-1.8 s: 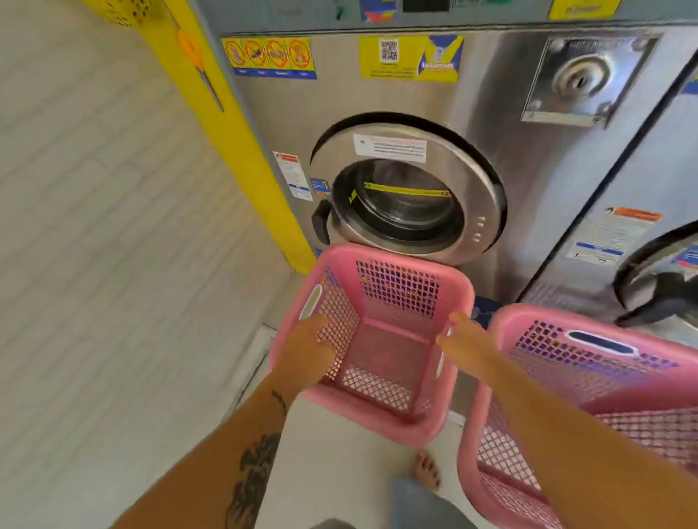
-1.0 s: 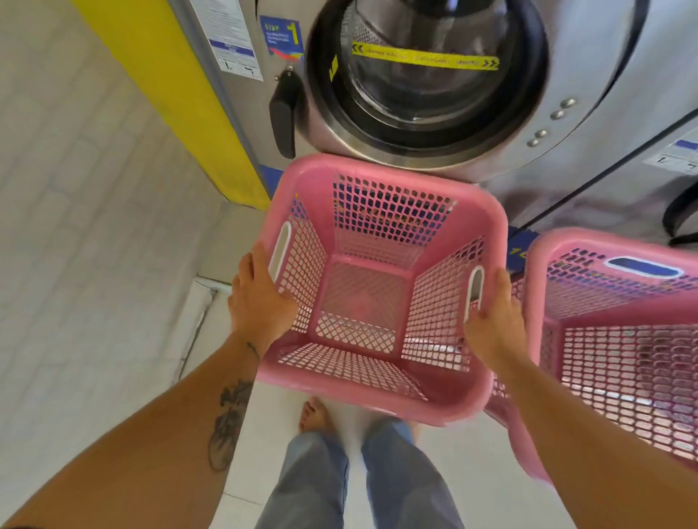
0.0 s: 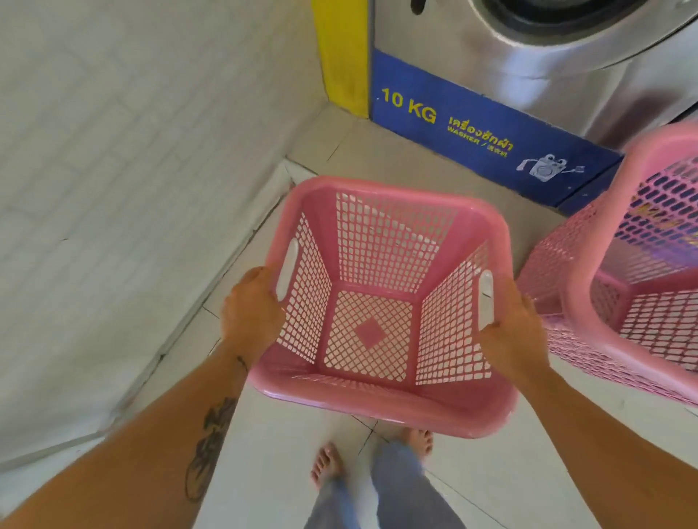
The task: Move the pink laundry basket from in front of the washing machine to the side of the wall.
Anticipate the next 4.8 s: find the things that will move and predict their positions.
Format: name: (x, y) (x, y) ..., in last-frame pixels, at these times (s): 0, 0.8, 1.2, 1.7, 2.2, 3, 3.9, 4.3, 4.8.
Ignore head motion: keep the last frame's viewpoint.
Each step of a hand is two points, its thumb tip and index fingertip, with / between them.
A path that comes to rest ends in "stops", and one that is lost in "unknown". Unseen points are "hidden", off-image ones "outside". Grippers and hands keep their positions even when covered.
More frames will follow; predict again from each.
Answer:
pink square laundry basket: (382, 308) (358, 330) (357, 329) (344, 304) stops
pink square laundry basket: (627, 278) (627, 278) (627, 278) (627, 278) (657, 284) (638, 336) (556, 433) (546, 409) (548, 390)
left hand: (269, 291)/(279, 264) (262, 330)/(275, 286) (268, 327)/(275, 290) (425, 325)/(454, 301) (651, 295)/(671, 255) (608, 308)/(637, 266) (501, 402)/(521, 364) (495, 397)/(498, 357) (588, 459)/(593, 424)
right hand: (491, 332)/(496, 265) (443, 374)/(452, 329) (421, 390)/(432, 350) (567, 398)/(594, 358) outside outside outside (682, 521)/(693, 485) outside

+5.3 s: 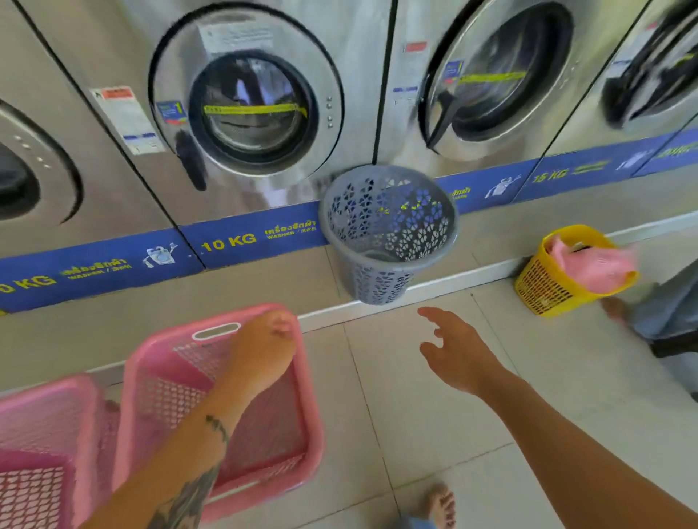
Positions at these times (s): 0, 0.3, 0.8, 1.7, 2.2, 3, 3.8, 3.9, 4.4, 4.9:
gray round laundry basket: (387, 231) (387, 231) (387, 231) (394, 247) (418, 302) (397, 345) (394, 355) stops
left hand: (288, 329)/(303, 316) (368, 277)/(376, 266) (359, 209)/(359, 200) (337, 241)/(332, 222) (361, 313)/(347, 283) (349, 364)/(331, 344) (346, 364)/(352, 347) (345, 370)/(353, 355) outside/(302, 521) unknown
right hand: (429, 336)/(427, 301) (508, 264)/(499, 236) (470, 212)/(465, 193) (457, 230)/(451, 208) (477, 285)/(474, 259) (450, 336)/(447, 316) (433, 332)/(425, 307) (438, 339)/(427, 309) (427, 443)/(391, 373) outside

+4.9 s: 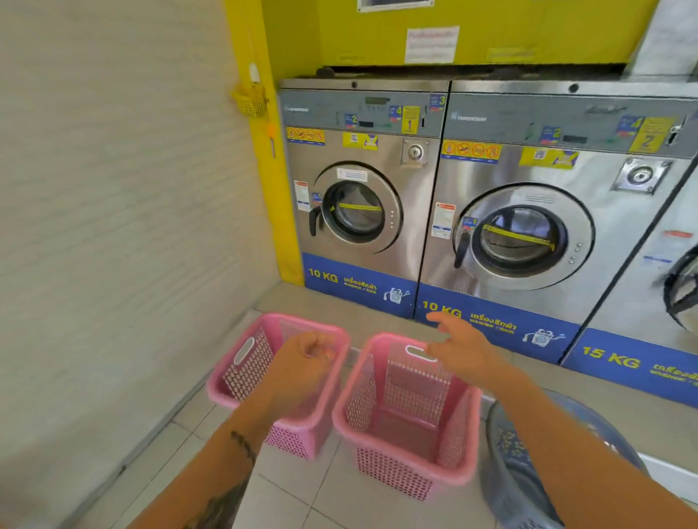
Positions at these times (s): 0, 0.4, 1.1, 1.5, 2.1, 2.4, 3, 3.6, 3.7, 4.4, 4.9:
pink square laundry basket: (278, 380) (278, 380) (278, 380) (278, 380) (289, 377) (279, 370) (235, 355) (58, 513) outside hidden hidden
left hand: (328, 359)/(339, 357) (242, 336)/(251, 326) (234, 319)/(243, 314) (239, 336)/(246, 330) (237, 352)/(244, 338) (225, 342)/(232, 331) (136, 349)/(143, 326) outside outside unknown
right hand: (425, 349)/(426, 317) (326, 329)/(334, 303) (317, 318)/(319, 306) (319, 345)/(322, 337) (325, 368)/(329, 350) (324, 351)/(327, 331) (304, 305)/(295, 285) (173, 358)/(149, 329) (128, 402)/(96, 368) unknown

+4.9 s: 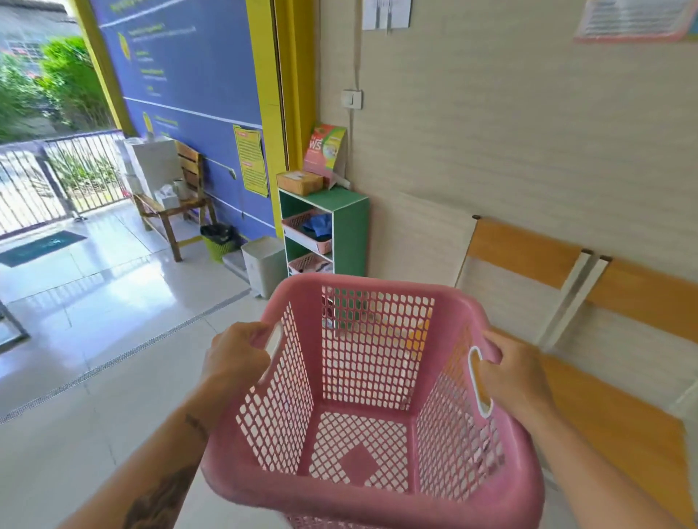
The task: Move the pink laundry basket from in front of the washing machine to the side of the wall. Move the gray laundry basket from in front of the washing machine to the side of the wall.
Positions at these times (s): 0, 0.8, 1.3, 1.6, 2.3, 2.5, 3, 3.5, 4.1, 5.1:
pink square laundry basket: (371, 409) (341, 306) (353, 312) (357, 323) stops
left hand: (254, 350)/(272, 316) (288, 259)/(298, 249) (315, 270)/(324, 266) (321, 283)/(330, 279) (330, 285)/(341, 280) (332, 285)/(344, 278) (339, 268)/(348, 267) (407, 237)/(418, 236) (682, 368)/outside unknown
right hand: (476, 354)/(474, 327) (402, 280)/(404, 268) (392, 296)/(400, 289) (388, 310)/(393, 305) (390, 317)/(398, 309) (391, 316)/(398, 310) (389, 290)/(403, 287) (452, 288)/(477, 282) outside unknown

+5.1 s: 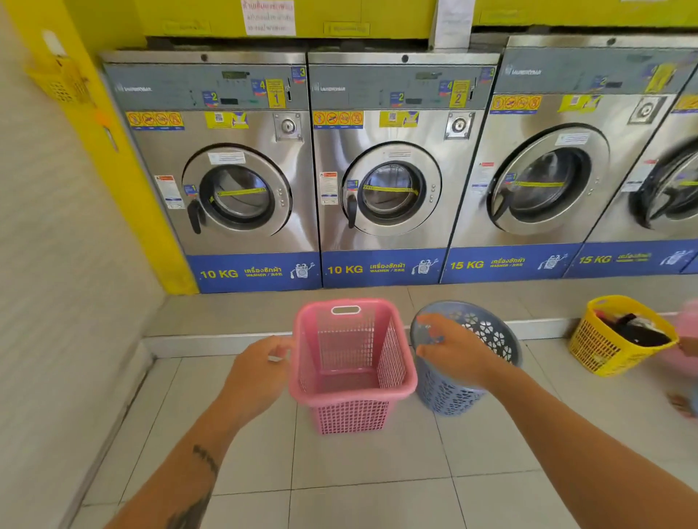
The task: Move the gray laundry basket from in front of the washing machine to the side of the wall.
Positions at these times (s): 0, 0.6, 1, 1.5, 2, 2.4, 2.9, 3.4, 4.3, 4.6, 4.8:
pink square laundry basket: (351, 363) (351, 363) (358, 382) (353, 378) (319, 349) (292, 381) outside hidden hidden hidden hidden
left hand: (290, 360)/(304, 347) (308, 307)/(309, 296) (307, 344)/(301, 329) (297, 344)/(294, 327) (254, 322)/(246, 306) (236, 429)/(207, 414) unknown
right hand: (425, 350)/(415, 322) (393, 306)/(394, 298) (392, 340)/(389, 323) (396, 340)/(385, 322) (381, 290)/(369, 271) (370, 280)/(345, 261) outside unknown

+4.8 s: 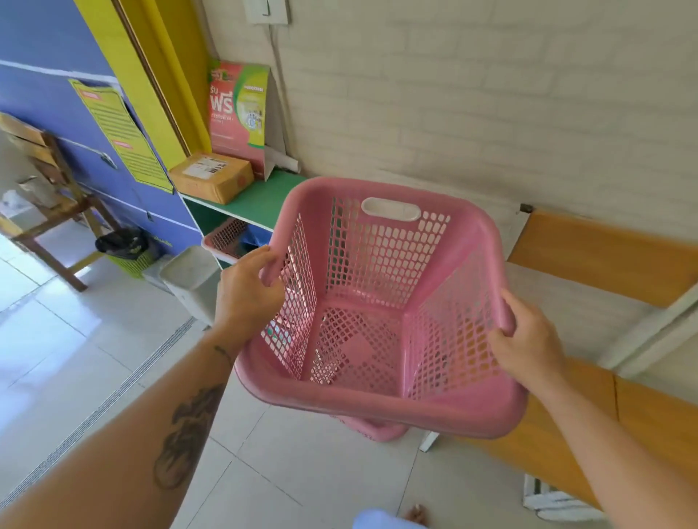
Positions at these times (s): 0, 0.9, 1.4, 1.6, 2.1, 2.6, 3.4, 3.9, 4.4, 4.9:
pink square laundry basket: (378, 311) (364, 323) (356, 343) (356, 343) (356, 343) hidden hidden hidden hidden hidden
left hand: (275, 283)/(283, 259) (306, 296)/(318, 280) (315, 311)/(323, 304) (342, 299)/(354, 293) (526, 378)/(552, 383) unknown
right hand: (497, 329)/(504, 289) (418, 352)/(435, 324) (401, 357)/(429, 345) (424, 354)/(444, 340) outside/(680, 524) unknown

